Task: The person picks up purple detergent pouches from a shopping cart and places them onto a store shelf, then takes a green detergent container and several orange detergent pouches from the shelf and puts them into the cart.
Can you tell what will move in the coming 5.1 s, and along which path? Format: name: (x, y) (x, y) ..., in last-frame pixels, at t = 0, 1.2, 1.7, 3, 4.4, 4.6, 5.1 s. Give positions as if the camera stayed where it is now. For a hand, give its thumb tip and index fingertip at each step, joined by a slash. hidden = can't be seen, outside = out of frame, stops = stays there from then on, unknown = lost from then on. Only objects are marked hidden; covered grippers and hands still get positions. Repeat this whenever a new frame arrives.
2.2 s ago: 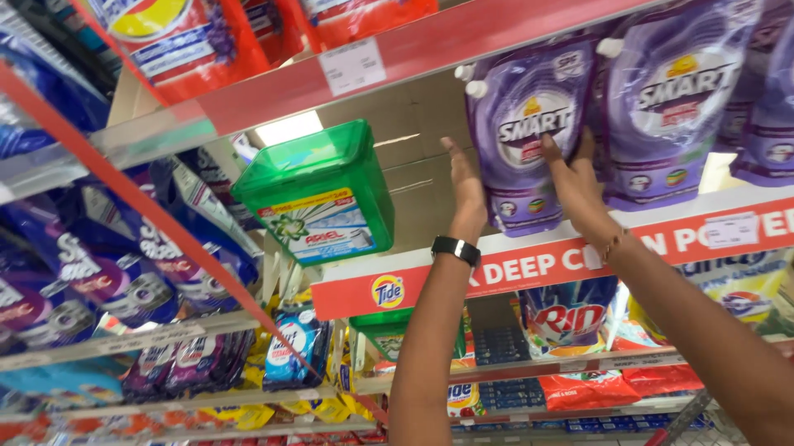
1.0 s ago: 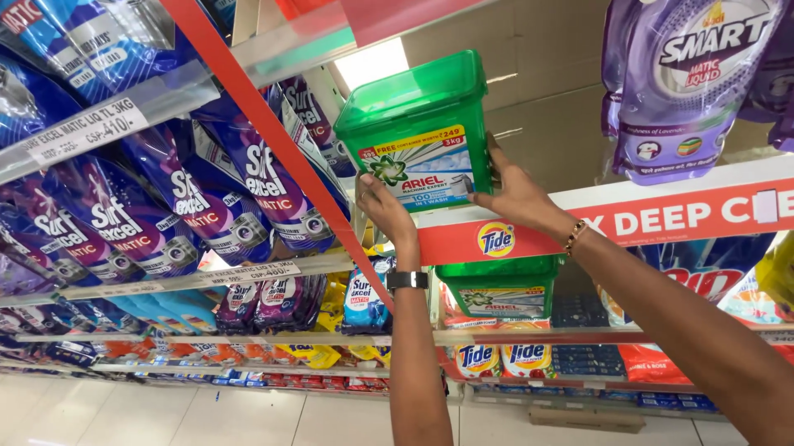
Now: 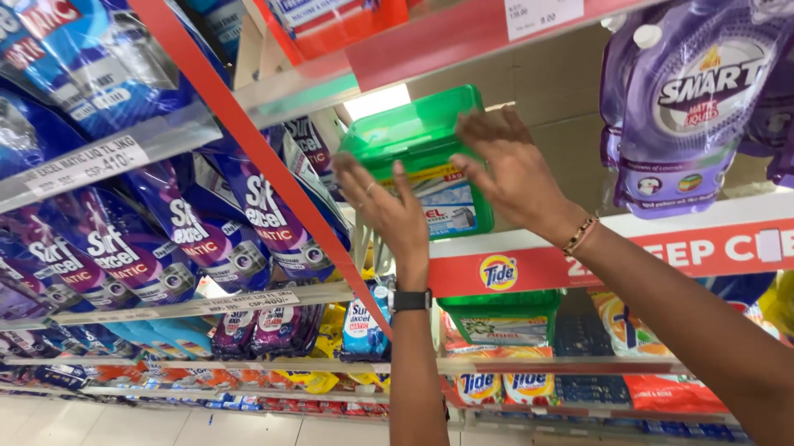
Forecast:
green Ariel detergent tub: (419, 167) (429, 174) (426, 172) (399, 184) (411, 176) stops
left hand: (396, 164)/(341, 154) (422, 172)/(368, 145) (376, 176)/(334, 168) (464, 176)/(443, 128) (479, 177)/(457, 132) (492, 186)/(474, 137) (761, 398)/(769, 343)
right hand: (457, 164)/(458, 127) (404, 123)/(416, 110) (347, 141)/(351, 130) (458, 171)/(450, 145) (477, 169)/(477, 147) (493, 204)/(481, 177) outside/(782, 397)

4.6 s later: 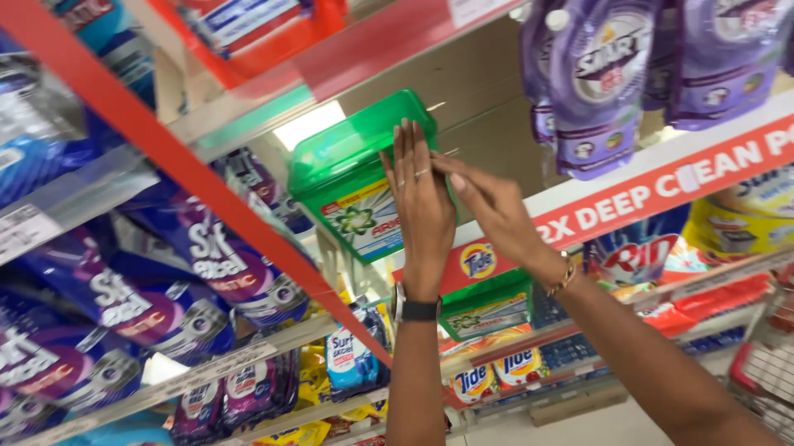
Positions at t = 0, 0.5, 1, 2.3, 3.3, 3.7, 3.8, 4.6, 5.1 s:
left hand: (447, 169)/(420, 125) (716, 293)/(705, 247) outside outside outside outside outside outside outside
right hand: (457, 183)/(437, 161) (730, 359)/(728, 288) outside outside outside outside outside outside outside

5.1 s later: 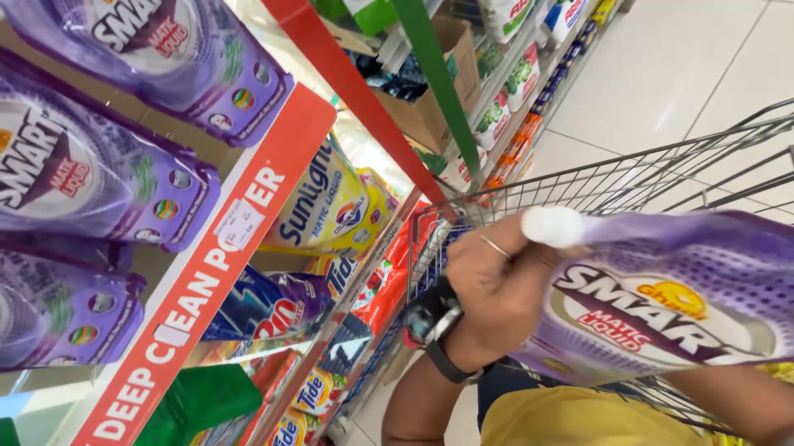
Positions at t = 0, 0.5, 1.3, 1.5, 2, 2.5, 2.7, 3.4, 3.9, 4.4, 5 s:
purple Smart detergent pouch: (651, 304) (564, 232) (483, 259) (396, 299) outside outside outside outside outside outside outside
purple Smart detergent pouch: (56, 310) (56, 310) (56, 310) (56, 310) (56, 310) (56, 310) (56, 310) (56, 310) outside outside outside
black patterned cloth: (598, 249) (569, 335) (522, 341) (522, 341) hidden hidden hidden hidden hidden hidden hidden
left hand: (567, 236)/(571, 229) (511, 239)/(520, 226) (420, 298)/(435, 301) (320, 357)/(336, 355) outside outside outside outside (65, 383)/outside (88, 372)/outside outside
right hand: (669, 223)/(632, 225) (601, 271)/(580, 277) (518, 330)/(538, 239) (418, 366)/(429, 291) outside outside outside outside (75, 376)/outside (99, 353)/outside outside

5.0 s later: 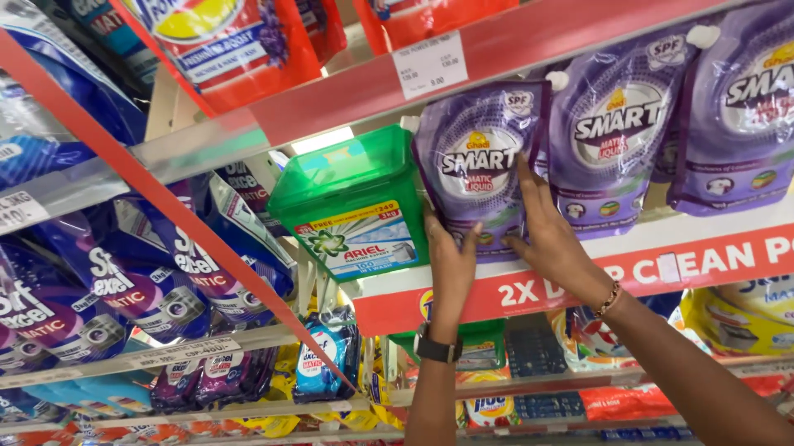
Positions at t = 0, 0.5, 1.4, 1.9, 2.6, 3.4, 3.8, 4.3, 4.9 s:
left hand: (480, 222)/(426, 200) (484, 232)/(425, 208) (487, 241)/(432, 215) outside/(787, 113) outside outside outside unknown
right hand: (504, 243)/(527, 153) (497, 233)/(518, 136) (514, 258)/(518, 210) outside outside outside outside unknown

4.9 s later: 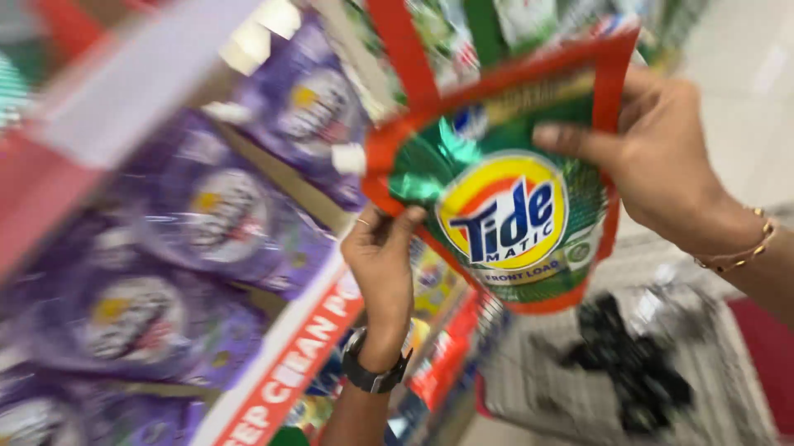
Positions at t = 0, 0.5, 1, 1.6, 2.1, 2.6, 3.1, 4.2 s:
green and orange Tide Matic pouch: (502, 192) (560, 298) (537, 305) hidden hidden hidden hidden (575, 324)
green and orange Tide Matic pouch: outside outside outside outside outside outside hidden (595, 378)
left hand: (411, 208)/(408, 201) (517, 301)/(518, 295) (507, 316)/(502, 302) (140, 146)/(51, 75) unknown
right hand: (542, 133)/(539, 98) (593, 286)/(596, 281) (570, 295)/(563, 287) (258, 51)/outside outside outside unknown

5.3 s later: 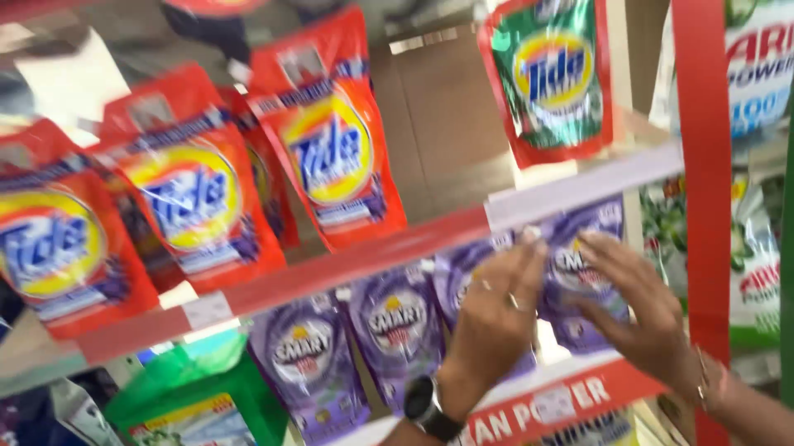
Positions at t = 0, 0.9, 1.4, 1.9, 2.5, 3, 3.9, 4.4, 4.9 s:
green and orange Tide Matic pouch: (552, 77) (528, 69) (529, 69) (496, 63) (675, 105) outside outside outside outside
left hand: (525, 287)/(540, 244) (526, 122)/(474, 121) (508, 104)/(470, 137) (470, 82)/(430, 98) (590, 137)/(534, 126) outside outside outside outside
right hand: (571, 299)/(589, 250) (526, 107)/(570, 85) (543, 95)/(576, 101) (516, 133)/(552, 73) (688, 198)/outside outside outside outside outside

